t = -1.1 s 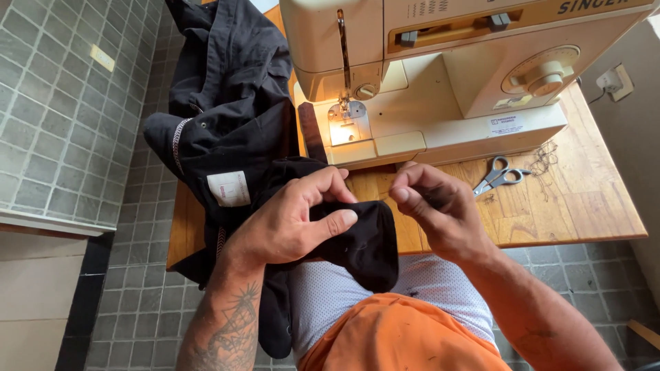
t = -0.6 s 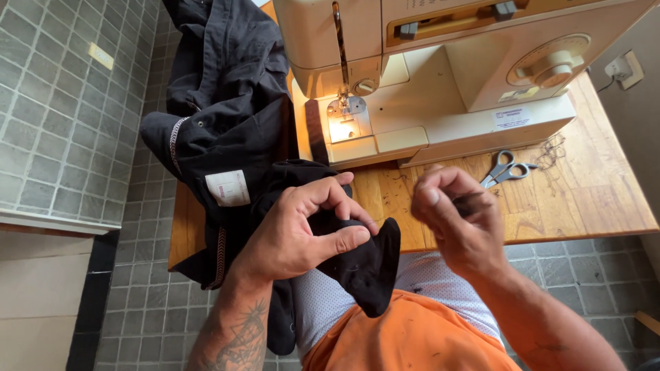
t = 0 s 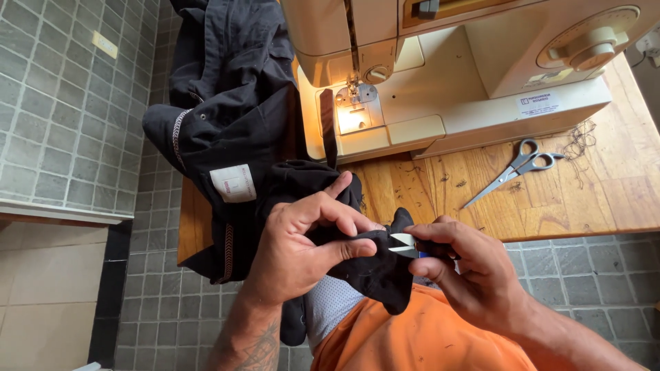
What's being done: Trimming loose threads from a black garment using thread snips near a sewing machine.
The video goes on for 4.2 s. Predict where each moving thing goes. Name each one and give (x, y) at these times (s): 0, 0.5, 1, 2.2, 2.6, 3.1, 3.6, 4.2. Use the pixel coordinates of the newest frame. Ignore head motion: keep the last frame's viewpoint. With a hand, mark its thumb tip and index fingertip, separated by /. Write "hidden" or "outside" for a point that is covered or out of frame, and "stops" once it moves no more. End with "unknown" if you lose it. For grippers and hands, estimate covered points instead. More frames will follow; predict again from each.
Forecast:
blue and black thread snips: (419, 247) (407, 240) (421, 246) (422, 239) (438, 270) (420, 269) (413, 282) (438, 271)
left hand: (378, 245)/(351, 241) (381, 248)/(353, 242) (363, 245)/(359, 258) (353, 276)/(360, 276) (306, 230)/(331, 254) (329, 267)/(346, 260) (363, 248)/(361, 233) (374, 253)/(365, 233)
right hand: (417, 265)/(413, 233) (410, 251)/(404, 230) (423, 259)/(419, 234) (396, 259)/(389, 221) (395, 254)/(412, 243) (388, 259)/(382, 246) (388, 253)/(388, 250) (397, 260)/(398, 244)

